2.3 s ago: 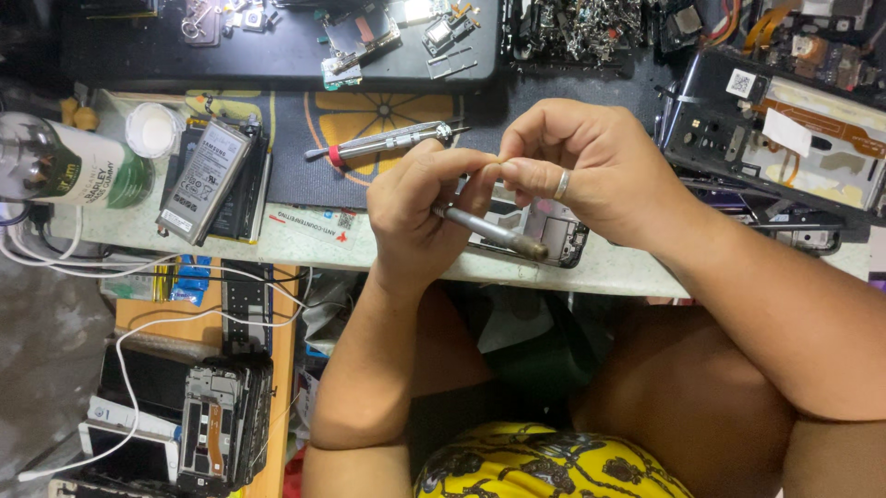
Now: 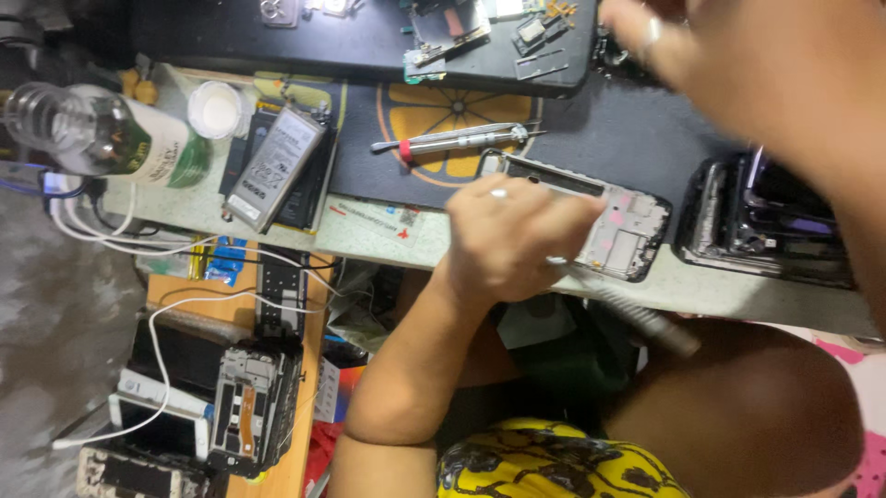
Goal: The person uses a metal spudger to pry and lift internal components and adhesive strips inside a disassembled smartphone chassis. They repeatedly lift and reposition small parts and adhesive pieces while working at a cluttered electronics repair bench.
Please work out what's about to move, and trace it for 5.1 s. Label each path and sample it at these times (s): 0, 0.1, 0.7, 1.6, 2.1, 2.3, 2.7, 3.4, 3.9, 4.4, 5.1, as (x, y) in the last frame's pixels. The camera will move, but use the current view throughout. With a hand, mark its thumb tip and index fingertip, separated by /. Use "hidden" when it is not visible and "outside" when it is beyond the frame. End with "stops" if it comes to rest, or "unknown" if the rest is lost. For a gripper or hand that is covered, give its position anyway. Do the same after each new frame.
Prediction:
metal spudger with ribbed handle: (616, 300) (514, 314) (401, 287) (458, 263) (451, 275) (454, 278) (462, 271) (470, 277) (456, 213) (462, 214) (476, 301)
open smartphone chassis: (581, 217) (581, 217) (546, 224) (565, 184) (566, 183) (565, 183) (554, 183) (577, 172) (577, 182) (573, 182) (560, 184)
left hand: (580, 220)/(586, 205) (545, 227)/(518, 189) (403, 276)/(434, 170) (503, 165)/(487, 152) (490, 187)/(471, 180) (497, 186)/(474, 181) (484, 215)/(449, 144) (588, 231)/(556, 198) (574, 208)/(512, 170) (574, 202)/(524, 177) (574, 212)/(529, 250)
right hand: (616, 26)/(656, 21) (628, 143)/(658, 117) (602, 285)/(590, 206) (622, 196)/(611, 168) (631, 195)/(630, 170) (631, 193)/(627, 169) (626, 184)/(636, 168) (626, 194)/(632, 165) (609, 197)/(628, 167) (606, 204)/(611, 176) (609, 206)/(611, 180)

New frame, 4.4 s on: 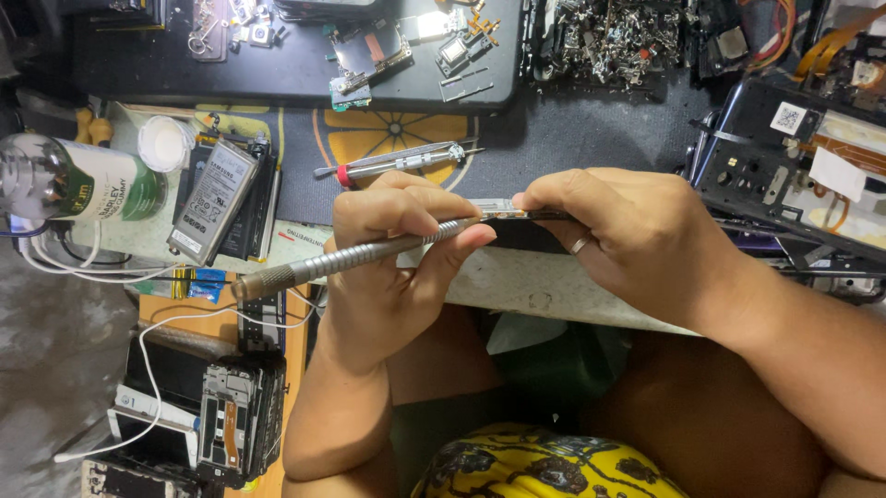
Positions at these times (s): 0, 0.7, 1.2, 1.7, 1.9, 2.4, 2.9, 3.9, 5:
metal spudger with ribbed handle: (367, 253) (397, 332) (386, 317) (401, 340) (416, 350) (375, 267) (365, 210) (442, 349) (383, 294)
open smartphone chassis: (489, 209) (483, 209) (482, 211) (478, 214) (477, 213) (485, 212) (488, 210) (476, 211) (502, 244)
left hand: (489, 229)/(420, 215) (497, 237)/(447, 279) (491, 245)/(437, 264) (497, 246)/(451, 270) (495, 250)/(453, 283) (483, 239)/(437, 235) (480, 223)/(428, 206) (491, 261)/(473, 287) (477, 275)/(474, 263)
right hand: (537, 224)/(535, 198) (544, 225)/(536, 201) (547, 229)/(536, 204) (550, 227)/(534, 207) (545, 226)/(539, 205) (550, 221)/(536, 203) (545, 224)/(533, 206) (556, 222)/(540, 205) (583, 224)/(542, 205)

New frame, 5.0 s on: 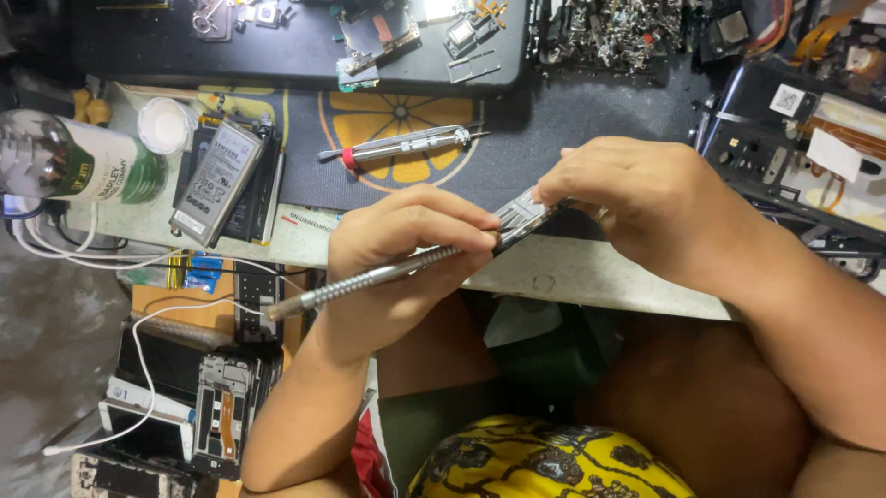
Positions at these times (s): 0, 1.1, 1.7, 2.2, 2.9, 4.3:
metal spudger with ribbed handle: (388, 274) (391, 227) (398, 225) (392, 229) (397, 278) (411, 250)
left hand: (484, 256)/(481, 243) (461, 251)/(480, 224) (487, 245)/(491, 219) (484, 242)/(479, 223) (501, 261)/(497, 241) (505, 252)/(501, 231)

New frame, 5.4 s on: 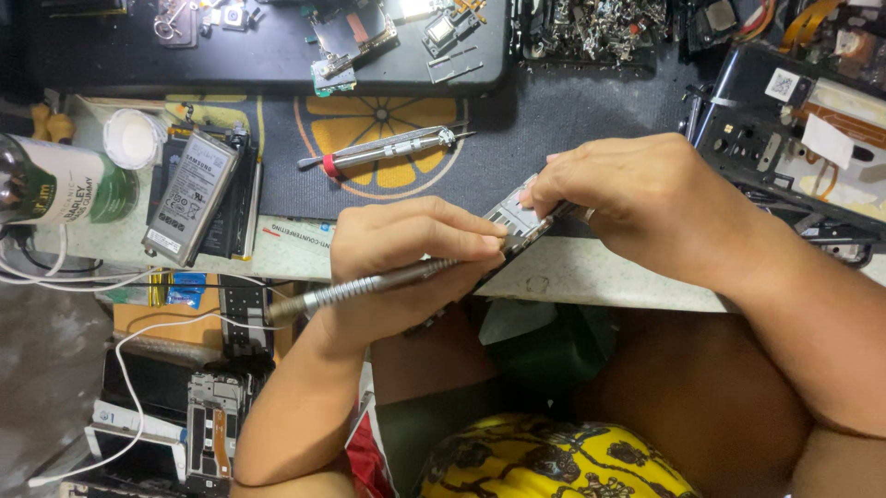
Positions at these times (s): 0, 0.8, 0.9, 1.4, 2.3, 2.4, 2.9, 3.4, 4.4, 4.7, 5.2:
metal spudger with ribbed handle: (392, 278) (403, 283) (403, 279) (404, 287) (407, 289) (407, 288) (407, 269) (406, 259) (471, 288) (483, 271) (477, 288)
open smartphone chassis: (509, 235) (514, 236) (513, 235) (516, 234) (517, 236) (519, 237) (515, 240) (515, 238) (489, 218) (499, 222) (493, 176)
left hand: (493, 265)/(487, 252) (499, 262)/(495, 252) (508, 258)/(498, 242) (508, 258)/(499, 245) (513, 254)/(508, 248) (514, 252)/(506, 246) (505, 260)/(502, 242) (508, 256)/(499, 230) (512, 238)/(484, 197) (525, 233)/(513, 207) (515, 218)/(504, 204)
right hand: (584, 205)/(536, 189) (585, 208)/(541, 191) (590, 211)/(538, 193) (584, 208)/(537, 192) (581, 204)/(537, 193) (581, 212)/(540, 195) (580, 210)/(536, 193) (582, 210)/(538, 195) (538, 210)/(533, 189) (548, 212)/(535, 194) (545, 202)/(546, 198)

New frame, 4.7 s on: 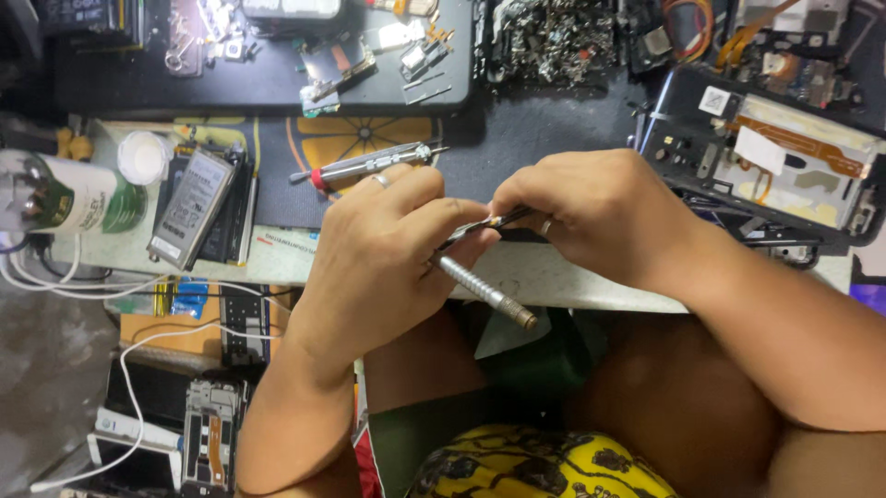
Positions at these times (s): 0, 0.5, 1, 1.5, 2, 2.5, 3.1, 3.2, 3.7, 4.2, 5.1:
metal spudger with ribbed handle: (457, 273) (453, 289) (467, 304) (462, 304) (469, 303) (471, 307) (463, 292) (459, 293) (462, 290) (456, 294) (464, 287)
open smartphone chassis: (472, 228) (465, 187) (445, 206) (443, 206) (444, 206) (445, 206) (444, 204) (444, 203) (450, 194) stops
left hand: (494, 237)/(481, 213) (487, 225)/(474, 211) (473, 256)/(477, 236) (477, 253)/(479, 239) (481, 252)/(483, 240) (471, 271)/(487, 249) (482, 254)/(483, 240) (477, 260)/(481, 245) (462, 266)/(482, 244) (458, 269)/(474, 249) (472, 258)/(480, 242)
right hand: (519, 220)/(505, 203) (514, 210)/(514, 206) (525, 257)/(510, 226) (532, 255)/(511, 221) (532, 232)/(524, 225) (516, 238)/(517, 218) (522, 248)/(514, 232) (520, 245)/(508, 228) (515, 240)/(512, 225) (520, 237)/(515, 225) (520, 242)/(517, 233)

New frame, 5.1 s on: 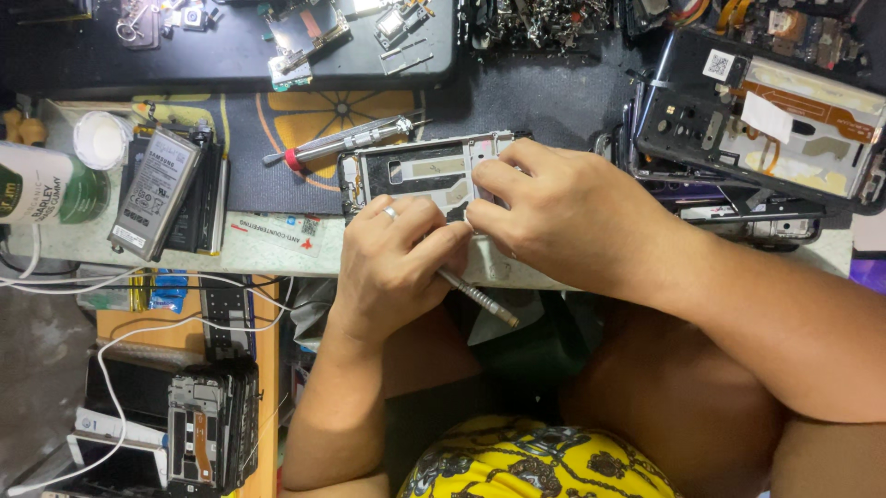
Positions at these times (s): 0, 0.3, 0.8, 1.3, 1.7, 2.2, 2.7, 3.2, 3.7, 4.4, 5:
metal spudger with ribbed handle: (450, 277) (452, 278) (453, 279) (455, 270) (457, 272) (459, 275) (459, 274) (458, 273) (455, 273) (421, 284) (428, 286)
tiny gold flex cable strip: hidden hidden hidden hidden (486, 219) (479, 225) (479, 225) (477, 223) (477, 223) (444, 206) (453, 212)
left hand: (459, 245)/(466, 228) (461, 247)/(464, 228) (470, 240)/(472, 228) (470, 232)/(467, 215) (466, 238)/(468, 213) (469, 237)/(466, 220) (462, 234)/(463, 218) (463, 230)/(462, 218) (466, 228)/(460, 217) (433, 212)/(415, 208) (436, 224)/(432, 212)
right hand: (510, 227)/(506, 217) (508, 222)/(505, 215) (509, 220)/(508, 209) (512, 217)/(505, 206) (515, 220)/(506, 204) (524, 224)/(500, 211) (512, 221)/(498, 207) (502, 218)/(493, 204) (496, 217)/(500, 204) (482, 204)/(471, 192) (477, 203)/(475, 206)

